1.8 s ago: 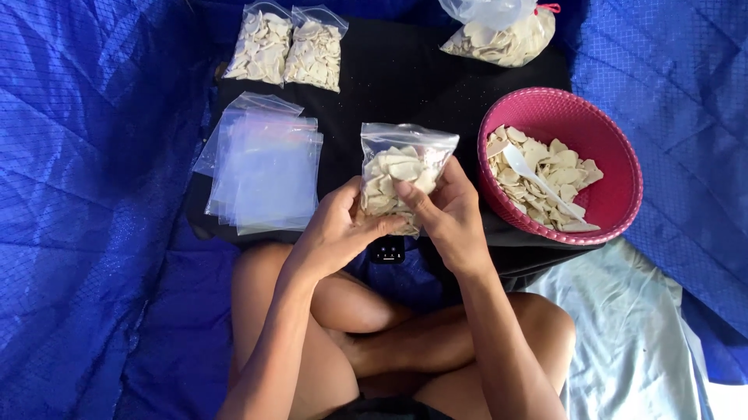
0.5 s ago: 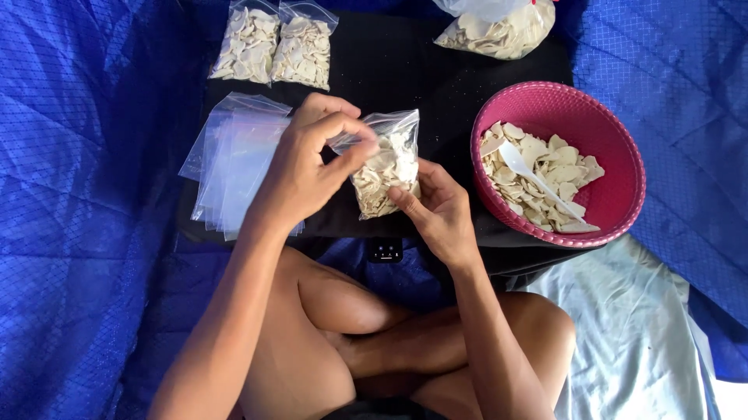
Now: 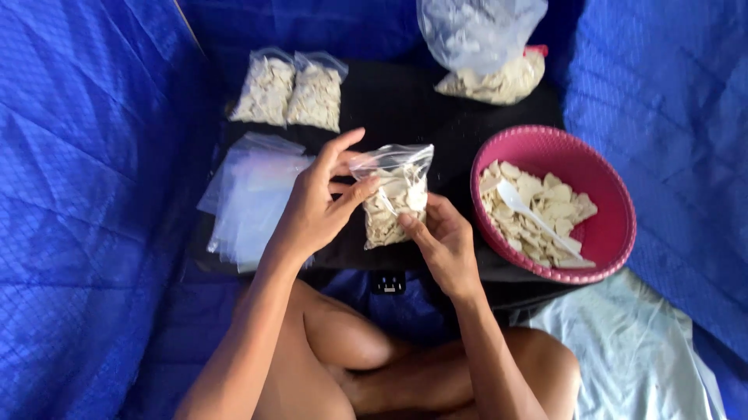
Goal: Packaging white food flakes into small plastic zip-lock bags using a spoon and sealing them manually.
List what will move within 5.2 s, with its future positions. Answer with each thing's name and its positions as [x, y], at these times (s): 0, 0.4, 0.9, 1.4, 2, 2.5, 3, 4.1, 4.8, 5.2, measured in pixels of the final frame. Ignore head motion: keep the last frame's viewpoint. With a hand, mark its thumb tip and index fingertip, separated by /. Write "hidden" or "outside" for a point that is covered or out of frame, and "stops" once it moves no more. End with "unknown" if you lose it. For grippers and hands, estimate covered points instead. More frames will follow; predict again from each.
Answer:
small zip-lock bag filled with white flakes: [394, 196] [386, 126] [378, 107] [379, 106] [363, 110] stops
stack of empty zip-lock bags: [252, 198] [252, 198] [252, 198] [252, 198] [275, 217] [273, 227] [301, 231] [336, 303] [366, 342] [371, 349]
empty clear zip-lock bag: hidden hidden hidden hidden hidden [268, 174] [388, 140] [328, 187] stops
left hand: [377, 183]/[360, 131] [333, 131]/[330, 107] [347, 135]/[338, 109] [350, 126]/[340, 100] [249, 180]/[235, 166] [266, 223]/[216, 185] [291, 221]/[255, 193] [313, 230]/[310, 187] [328, 326]/[342, 353] [352, 341]/[345, 317]
right hand: [397, 219]/[405, 195] [392, 135]/[403, 133] [388, 112]/[401, 114] [381, 115]/[399, 108] [295, 200]/[291, 149] [297, 169]/[297, 165] [416, 124]/[404, 125] [373, 267]/[355, 268] [415, 321]/[400, 313] [407, 331]/[398, 326]

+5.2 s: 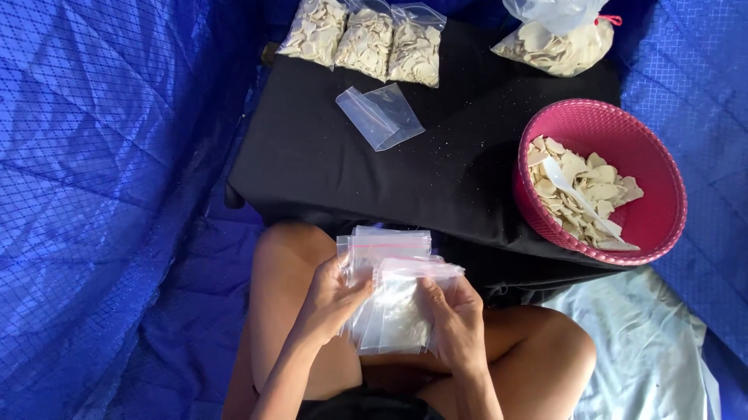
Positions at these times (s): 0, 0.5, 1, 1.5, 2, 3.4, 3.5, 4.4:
stack of empty zip-lock bags: [392, 294] [408, 289] [394, 282] [412, 290] [403, 287] [399, 302] [399, 303] [426, 310]
left hand: [372, 285]/[367, 262] [378, 292]/[365, 274] [377, 277]/[372, 260] [377, 277]/[376, 280] [371, 268]/[379, 286] [369, 272]/[366, 242] [375, 277]/[369, 244] [361, 271]/[375, 261]
right hand: [430, 282]/[421, 277] [474, 273]/[466, 269] [485, 282]/[477, 265] [466, 280]/[466, 248] [448, 282]/[444, 288] [426, 312]/[421, 301] [429, 311]/[424, 298] [477, 286]/[468, 286]

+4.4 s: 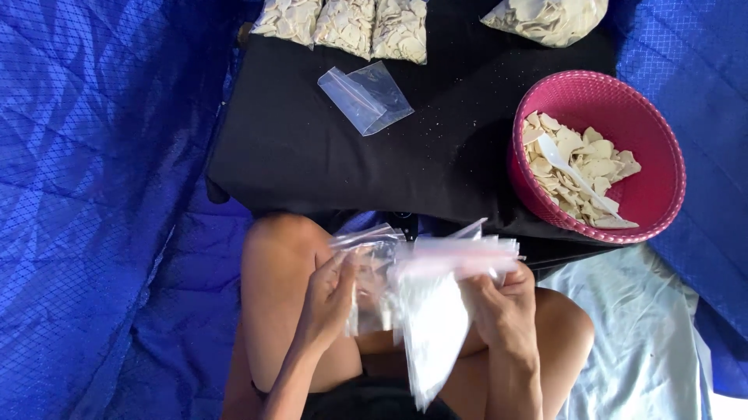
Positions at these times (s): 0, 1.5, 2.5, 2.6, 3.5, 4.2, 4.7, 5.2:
stack of empty zip-lock bags: [421, 297] [413, 285] [418, 286] [410, 288] [399, 285] [389, 291] [379, 301] [318, 222]
left hand: [354, 261]/[368, 250] [368, 268]/[372, 291] [355, 256]/[360, 254] [365, 260]/[369, 258] [367, 258]/[373, 273] [371, 260]/[379, 260] [380, 260]/[349, 215] [296, 187]/[307, 202]
right hand: [472, 271]/[463, 272] [459, 267]/[442, 256] [481, 272]/[470, 263] [465, 270]/[448, 265] [440, 272]/[430, 262] [415, 272]/[408, 255] [400, 272]/[388, 255] [351, 191]/[366, 165]

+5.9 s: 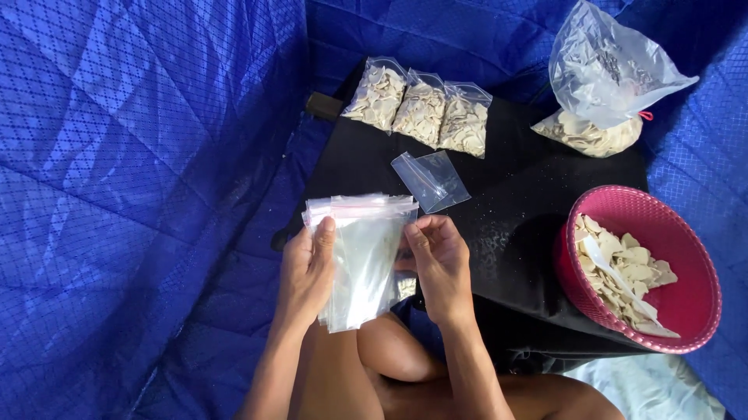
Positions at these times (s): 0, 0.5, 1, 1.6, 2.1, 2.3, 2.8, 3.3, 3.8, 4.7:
stack of empty zip-lock bags: [360, 259] [362, 256] [368, 260] [332, 196] [331, 198] [355, 193] [355, 193] [355, 193] [348, 205] [347, 195]
empty clear zip-lock bag: hidden hidden hidden [452, 241] [449, 247] [460, 242] [492, 255] [469, 268] [463, 267] [442, 254]
left hand: [330, 218]/[341, 253] [353, 228]/[348, 254] [345, 226]/[354, 257] [317, 165]/[314, 164] [329, 168]/[297, 150] [435, 240]/[420, 223] [487, 257]/[472, 277] [451, 250]/[443, 258] [345, 247]/[321, 239] [334, 208]/[287, 171]
right hand: [410, 223]/[411, 227] [416, 222]/[413, 228] [426, 222]/[423, 227] [495, 228]/[494, 228] [491, 233]/[492, 233] [503, 238]/[508, 233] [513, 268]/[557, 228] [503, 261]/[539, 222] [481, 266]/[500, 233] [457, 255]/[471, 227]

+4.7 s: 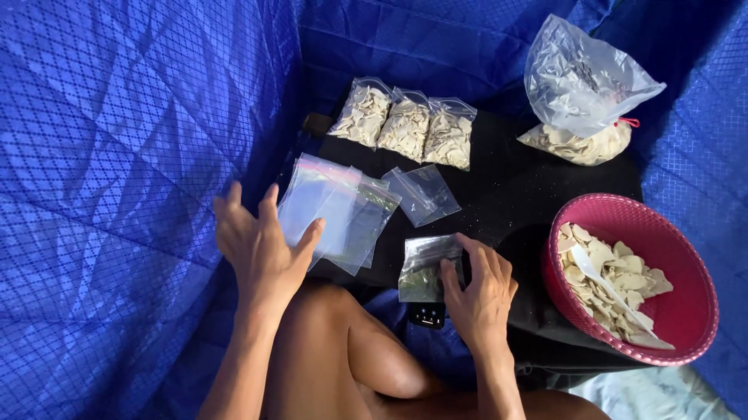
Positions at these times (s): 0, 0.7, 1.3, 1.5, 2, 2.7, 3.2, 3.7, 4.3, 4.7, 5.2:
stack of empty zip-lock bags: [333, 212] [326, 211] [315, 206] [305, 210] stops
empty clear zip-lock bag: [422, 195] [422, 195] [422, 195] [422, 195] [422, 195] [440, 193] [465, 275] [475, 280] [481, 307] [509, 340] [584, 393]
empty clear zip-lock bag: [430, 267] [437, 269] [451, 274] [485, 325] [413, 259] hidden hidden hidden hidden hidden hidden
left hand: [321, 225]/[274, 191] [375, 225]/[322, 171] [364, 206]/[312, 159] [420, 276]/[425, 315] [397, 227]/[393, 188] [375, 194]/[363, 162] [419, 264]/[417, 227] [437, 288]/[417, 235] [439, 319]/[424, 255] [456, 337]/[444, 271] outside/[618, 342]
right hand: [445, 267]/[458, 239] [465, 268]/[454, 230] [477, 273]/[473, 239] [488, 305]/[505, 277] [435, 294]/[450, 243] [447, 217]/[457, 190] [497, 289]/[497, 272] [509, 296]/[524, 277] [533, 329]/[537, 311] [572, 391]/[591, 357] outside/[629, 399]

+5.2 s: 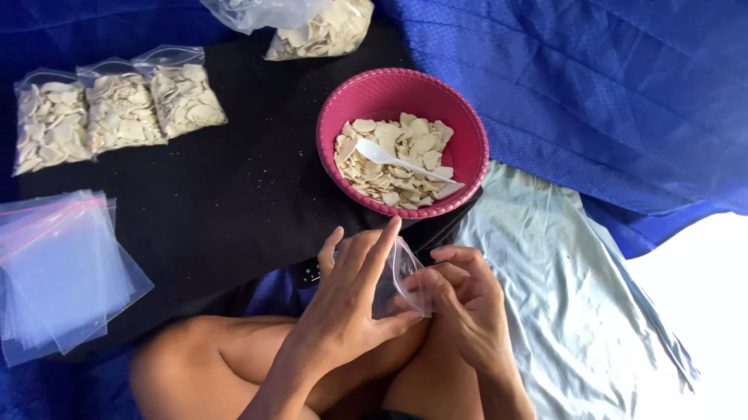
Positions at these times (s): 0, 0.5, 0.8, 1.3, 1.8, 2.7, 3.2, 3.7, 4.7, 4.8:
empty clear zip-lock bag: [400, 278] [416, 286] [407, 313] [445, 299] [462, 290] [474, 270] [497, 311] [560, 299] [598, 319] [597, 317]
left hand: [414, 319]/[395, 221] [434, 330]/[422, 241] [418, 277]/[426, 274] [415, 248]/[410, 209] [418, 248]/[410, 208] [401, 274]/[406, 235] [509, 360]/[545, 274] [570, 335]/[589, 285] [577, 334]/[559, 311] [580, 337]/[561, 312]
right hand: [436, 282]/[436, 257] [438, 290]/[424, 276] [423, 316]/[426, 307] [454, 330]/[450, 271] [473, 327]/[473, 266] [489, 317]/[499, 247] [500, 315]/[513, 337] [570, 301]/[563, 314] [630, 324]/[593, 307] [627, 323]/[591, 305]

